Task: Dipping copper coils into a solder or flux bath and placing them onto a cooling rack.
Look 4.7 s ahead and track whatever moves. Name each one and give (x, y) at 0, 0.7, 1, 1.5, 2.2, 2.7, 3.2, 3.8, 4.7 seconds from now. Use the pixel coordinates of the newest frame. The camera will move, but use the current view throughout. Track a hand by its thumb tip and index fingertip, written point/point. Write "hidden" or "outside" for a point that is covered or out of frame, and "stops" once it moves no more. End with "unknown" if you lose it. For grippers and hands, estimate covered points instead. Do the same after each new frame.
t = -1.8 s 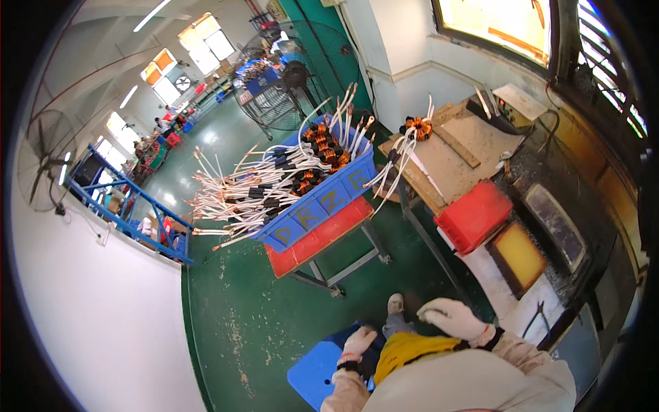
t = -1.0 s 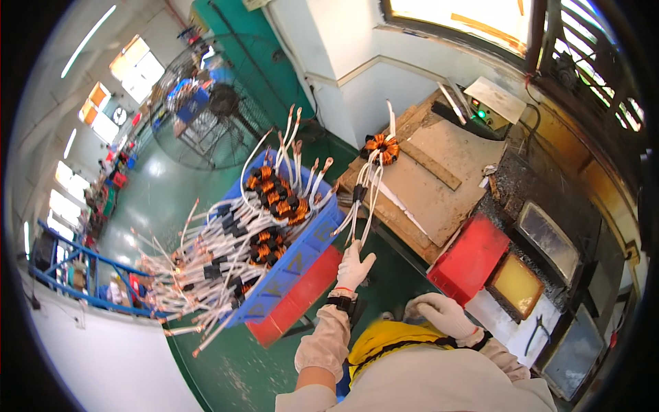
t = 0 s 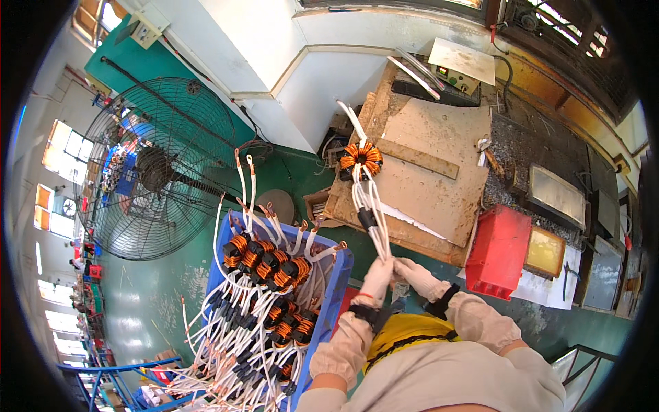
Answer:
copper toroidal coil with white leads: (361, 161) (371, 164) (377, 162) (374, 161) (384, 147) (497, 215) (512, 240) (524, 241) (516, 236)
left hand: (390, 257)/(392, 263) (420, 207)/(413, 192) (372, 116)/(367, 115) (356, 135)/(358, 141) (353, 103)/(360, 116) (458, 154)/(460, 172) (479, 190)/(483, 206) (531, 269)/(539, 262) (531, 281)/(531, 268)
right hand: (398, 266)/(397, 263) (414, 268)/(414, 268) (418, 266)/(419, 270) (420, 268)/(424, 271) (450, 268)/(452, 269) (562, 316)/(560, 311) (569, 311)/(568, 308) (553, 308)/(559, 298) (564, 300)/(558, 299)

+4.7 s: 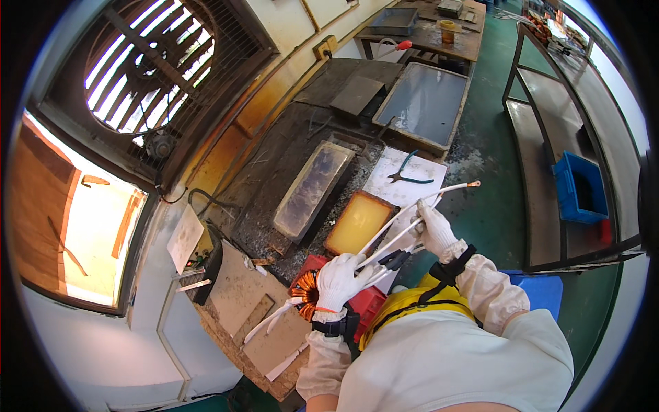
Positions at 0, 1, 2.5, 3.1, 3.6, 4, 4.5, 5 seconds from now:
copper toroidal coil with white leads: (312, 294) (313, 292) (304, 294) (298, 297) (301, 293) (321, 283) (323, 277) (324, 277)
left hand: (372, 270)/(362, 262) (360, 260)/(355, 259) (354, 170)/(353, 178) (327, 165)/(341, 181) (320, 196)/(332, 196) (333, 287)/(316, 275) stops
right hand: (421, 202)/(417, 213) (423, 200)/(407, 206) (372, 204)/(367, 213) (352, 211)/(355, 226) (359, 209)/(364, 223) (368, 217)/(376, 230) (383, 223)/(390, 232) (383, 224)/(392, 233)

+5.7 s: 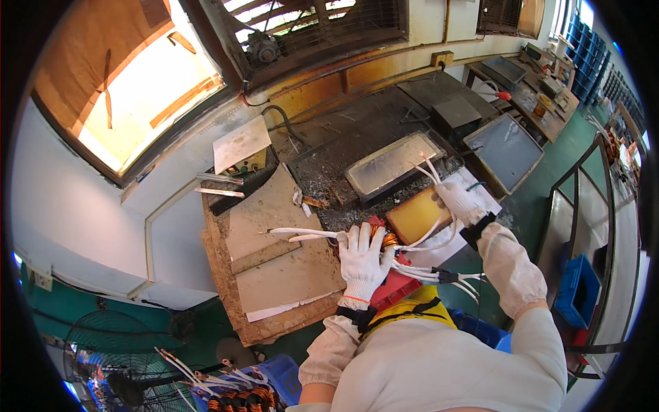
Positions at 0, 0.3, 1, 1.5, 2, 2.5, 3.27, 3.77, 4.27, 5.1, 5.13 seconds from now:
right hand: (439, 187)/(438, 200) (416, 178)/(417, 190) (405, 179)/(409, 190) (406, 182)/(410, 192) (406, 186)/(412, 194) (406, 185)/(410, 194) (408, 184)/(411, 194) (412, 184)/(414, 194) (424, 186)/(423, 197) (433, 181)/(426, 187) (430, 182)/(423, 188)

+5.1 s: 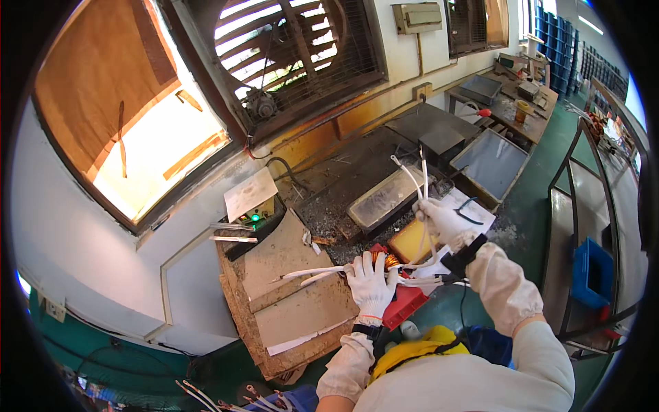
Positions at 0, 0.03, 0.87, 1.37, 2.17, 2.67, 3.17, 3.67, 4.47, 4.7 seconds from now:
copper toroidal coil with white leads: (382, 266) (382, 265) (368, 265) (372, 268) (384, 262) stops
left hand: (394, 270)/(381, 255) (394, 270)/(381, 255) (382, 273)/(373, 259) (372, 263)/(367, 263) (368, 259)/(367, 259) stops
right hand: (422, 203)/(417, 209) (419, 204)/(414, 210) (369, 245)/(365, 249) (366, 249)/(363, 250) (415, 301)/(409, 300) (457, 287)/(447, 289) (467, 274)/(458, 277) (468, 277)/(462, 272) (459, 264)/(449, 266) (461, 265)/(449, 267)

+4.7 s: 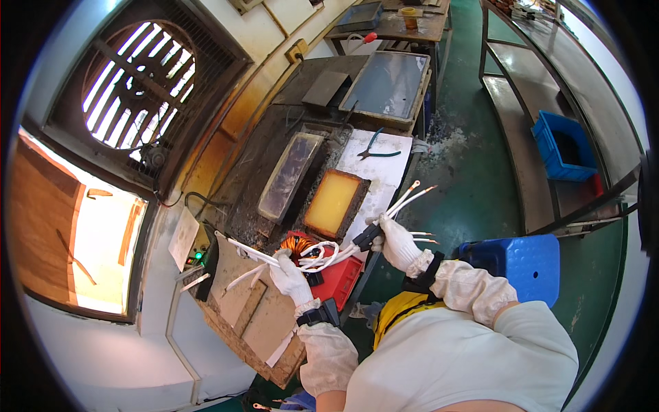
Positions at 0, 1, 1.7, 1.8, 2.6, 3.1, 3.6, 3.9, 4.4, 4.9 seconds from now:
right hand: (383, 215)/(370, 223) (426, 206)/(414, 214) (397, 221)/(386, 229) (395, 218)/(384, 227) (348, 195)/(344, 213) (343, 209)/(344, 218) (344, 210)/(345, 218) (346, 212)/(346, 216) (336, 203)/(337, 211) (306, 190)/(309, 198)

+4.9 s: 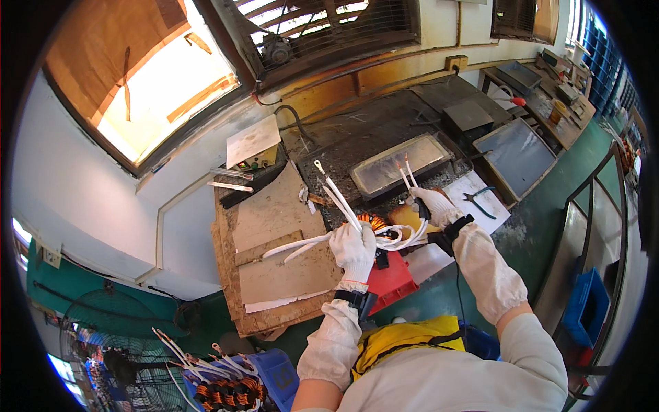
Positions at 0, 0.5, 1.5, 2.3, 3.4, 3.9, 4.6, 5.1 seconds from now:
right hand: (412, 189)/(409, 198) (407, 182)/(404, 189) (408, 186)/(406, 191) (408, 187)/(406, 194) (408, 187)/(407, 193) (414, 189)/(412, 195) (428, 182)/(422, 191) (413, 190)/(407, 187)

